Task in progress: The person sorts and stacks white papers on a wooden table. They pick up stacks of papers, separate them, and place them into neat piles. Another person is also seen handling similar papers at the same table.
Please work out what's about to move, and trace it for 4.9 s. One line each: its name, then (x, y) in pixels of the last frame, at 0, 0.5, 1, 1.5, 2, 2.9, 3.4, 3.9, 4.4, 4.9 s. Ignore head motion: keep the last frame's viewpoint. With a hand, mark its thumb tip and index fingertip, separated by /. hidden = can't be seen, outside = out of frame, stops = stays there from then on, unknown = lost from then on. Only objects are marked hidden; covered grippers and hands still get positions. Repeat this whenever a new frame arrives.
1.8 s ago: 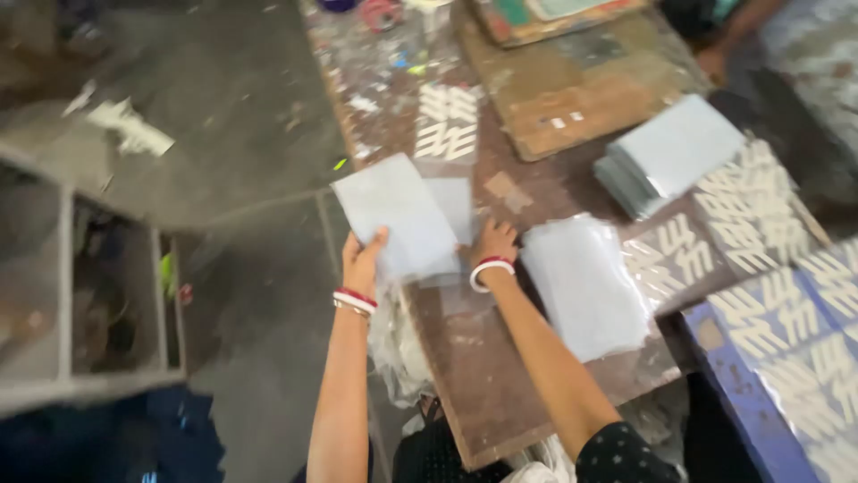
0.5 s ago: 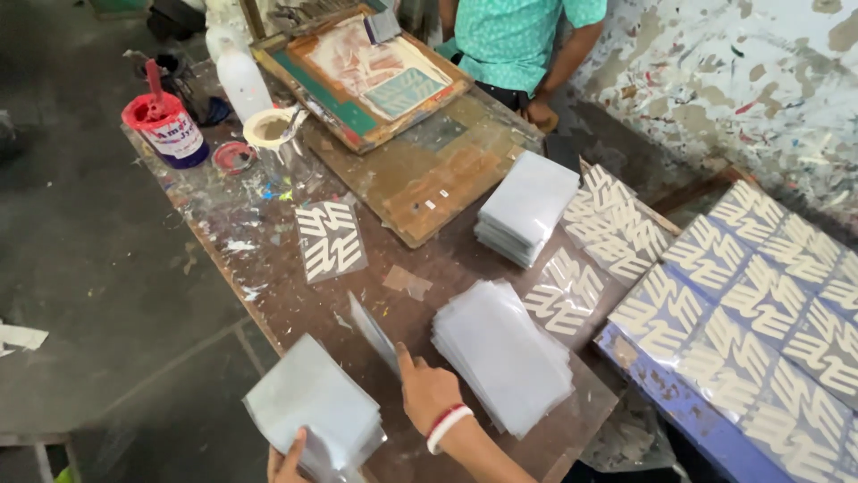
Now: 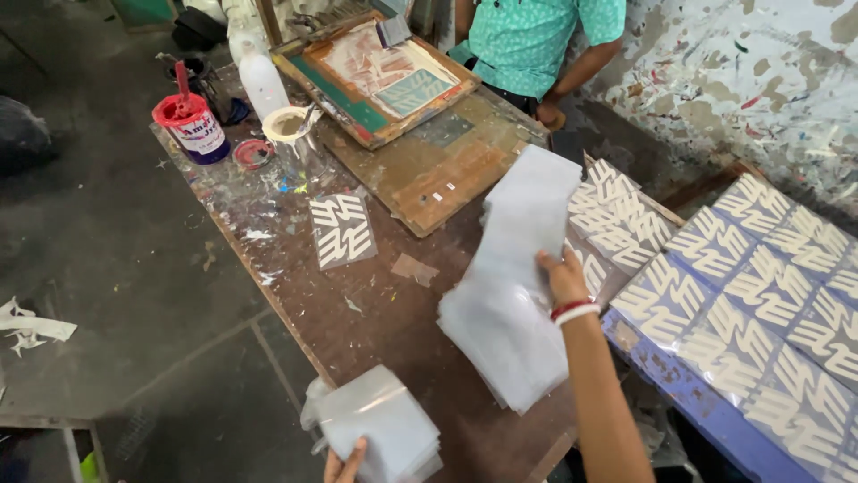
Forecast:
stack of translucent white sheets: (378, 427) (368, 440) (349, 452) (349, 458) (347, 465) (331, 459) (358, 442) (366, 425) (380, 414) (413, 249)
thin bunch of translucent sheets: (520, 255) (462, 388) (417, 388) (413, 374) (414, 375) hidden hidden hidden hidden hidden
clear plastic sheet: hidden hidden hidden hidden hidden hidden (408, 346) (480, 227) (461, 227) hidden
left hand: (361, 441)/(350, 422) (373, 454)/(358, 433) (358, 455)/(353, 445) (359, 449)/(356, 434) (354, 452)/(349, 437) (353, 432)/(344, 421) (354, 422)/(350, 417) (359, 427)/(357, 420) (366, 425)/(362, 416) (388, 254)/(390, 239)
right hand: (537, 256)/(547, 250) (485, 388)/(479, 359) (441, 386)/(441, 368) (439, 394)/(443, 376) (435, 371)/(429, 352) (388, 413)/(403, 375) (446, 335)/(446, 324) (515, 236)/(520, 225) (502, 232)/(503, 223) (504, 260)/(504, 251)

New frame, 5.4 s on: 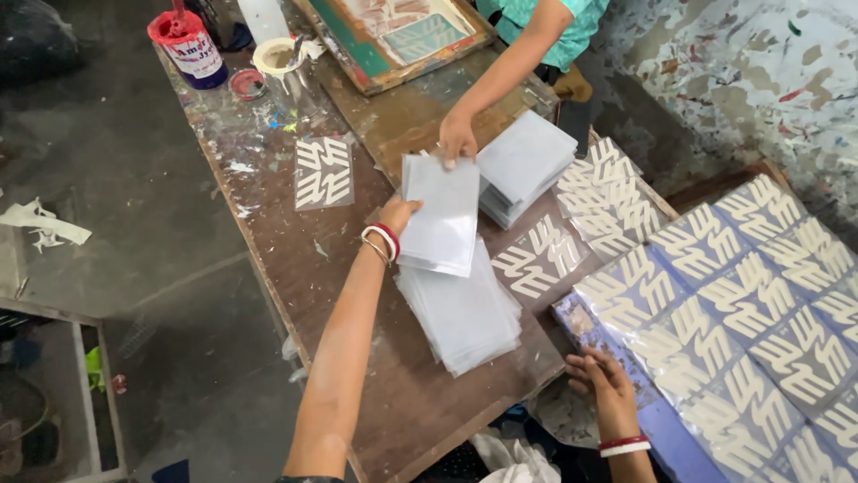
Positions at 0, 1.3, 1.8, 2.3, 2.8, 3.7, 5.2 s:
stack of translucent white sheets: (438, 213) (485, 33) (485, 33) (485, 33) (485, 33) (485, 33) hidden
fanned pile of white sheets: (459, 309) (445, 295) (456, 312) (452, 307) (457, 307) (470, 311) hidden
left hand: (421, 202)/(421, 197) (433, 313)/(398, 309) (426, 292)/(389, 293) (450, 346)/(411, 334) (441, 351)/(420, 330) (446, 387)/(441, 371) outside
right hand: (591, 360)/(582, 349) (470, 303)/(485, 276) (472, 283)/(476, 267) (486, 314)/(486, 307) (474, 291)/(486, 302) outside unknown

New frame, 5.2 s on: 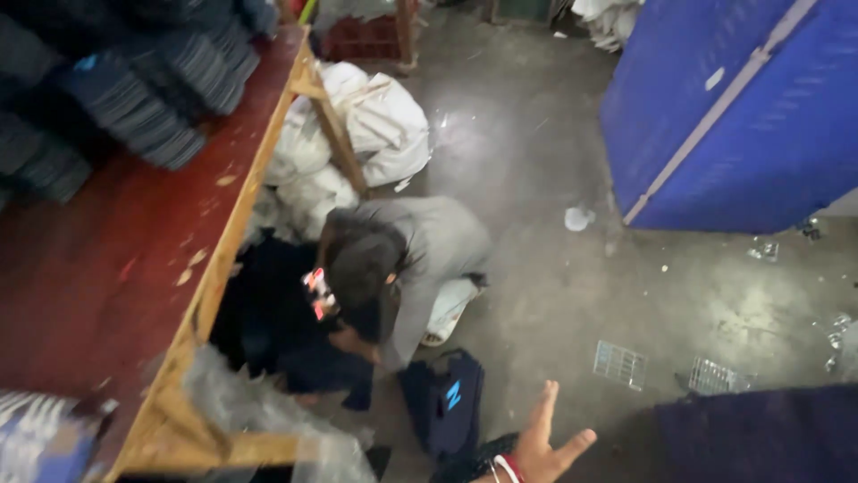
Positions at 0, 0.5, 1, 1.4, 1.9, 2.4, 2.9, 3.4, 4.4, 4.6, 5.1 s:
left hand: (586, 439)/(547, 384) (574, 262)/(551, 239) (548, 136)/(549, 142) (408, 88)/(413, 95) outside outside outside/(281, 12) outside outside outside/(297, 6) (383, 56)/(382, 69)

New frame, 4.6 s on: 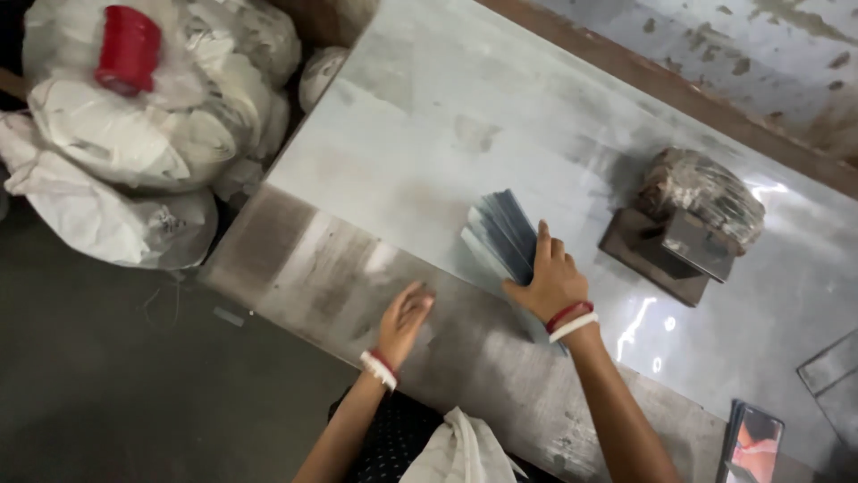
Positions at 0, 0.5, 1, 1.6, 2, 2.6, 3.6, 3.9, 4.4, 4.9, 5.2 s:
thick stack of white sheets: (509, 248) (505, 343) outside hidden hidden hidden hidden hidden hidden hidden hidden
left hand: (425, 305)/(420, 286) outside/(328, 474) outside outside outside outside unknown
right hand: (506, 289)/(546, 225) (534, 287)/(566, 256) unknown

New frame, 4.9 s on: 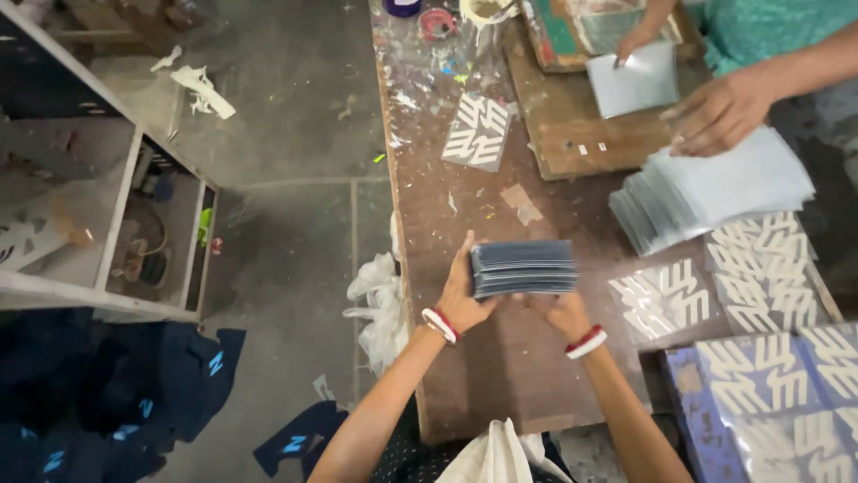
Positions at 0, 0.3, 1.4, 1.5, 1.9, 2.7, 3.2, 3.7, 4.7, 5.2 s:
thick stack of white sheets: (523, 268) (515, 261) (511, 254) (509, 254) (507, 259) (455, 272) (434, 278) (427, 272) (436, 259) (438, 258)
clear plastic sheet: hidden hidden hidden hidden hidden hidden (460, 284) (522, 249) stops
left hand: (500, 290)/(476, 236) (506, 292)/(458, 223) (461, 255)/(464, 261) (462, 256)/(460, 260) (460, 252)/(467, 258) (439, 291)/(428, 281) (418, 299)/(407, 291) (424, 298)/(403, 287) (410, 289)/(404, 281) (417, 301)/(406, 277)
right hand: (522, 293)/(525, 275) (512, 292)/(510, 281) (576, 270)/(552, 274) (578, 269)/(551, 274) (575, 266)/(551, 271) (478, 285)/(489, 280) (488, 286)/(478, 267) (462, 282)/(474, 258) (428, 312)/(444, 278) (434, 308)/(445, 283)

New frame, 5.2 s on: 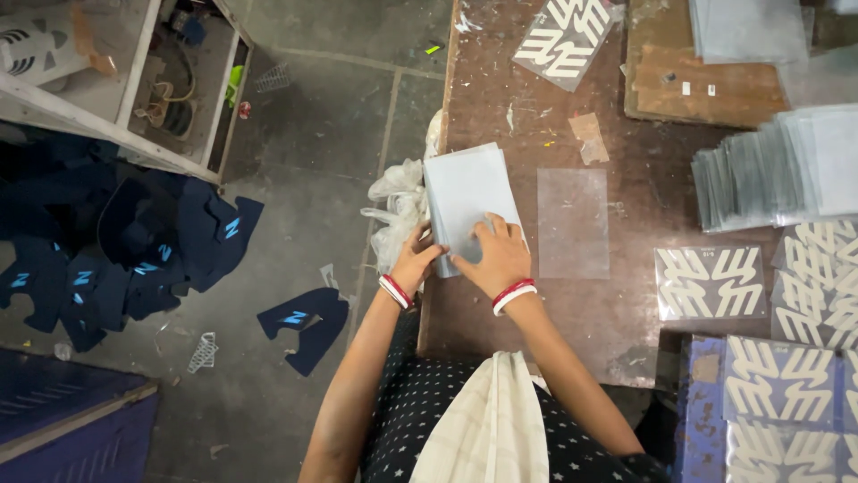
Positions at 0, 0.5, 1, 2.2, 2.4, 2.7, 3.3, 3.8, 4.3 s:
clear plastic sheet: (483, 211) (512, 191) (561, 216) (557, 220) (557, 220) (557, 220) hidden hidden hidden
clear plastic sheet: hidden hidden hidden (478, 210) (475, 211) (564, 189) (565, 219) hidden hidden
clear plastic sheet: hidden hidden hidden hidden hidden hidden (479, 210) (571, 216) (571, 216)
left hand: (442, 247)/(436, 219) (451, 251)/(438, 222) (451, 252)/(437, 221) (449, 254)/(434, 224) (453, 253)/(434, 225) stops
right hand: (456, 261)/(474, 238) (543, 230)/(543, 225) (560, 239)/(577, 223) (464, 263)/(477, 240) (482, 243)/(484, 240) (613, 224)/(608, 220) (512, 235)/(515, 221) (539, 234)/(554, 221) (503, 241)/(529, 221)

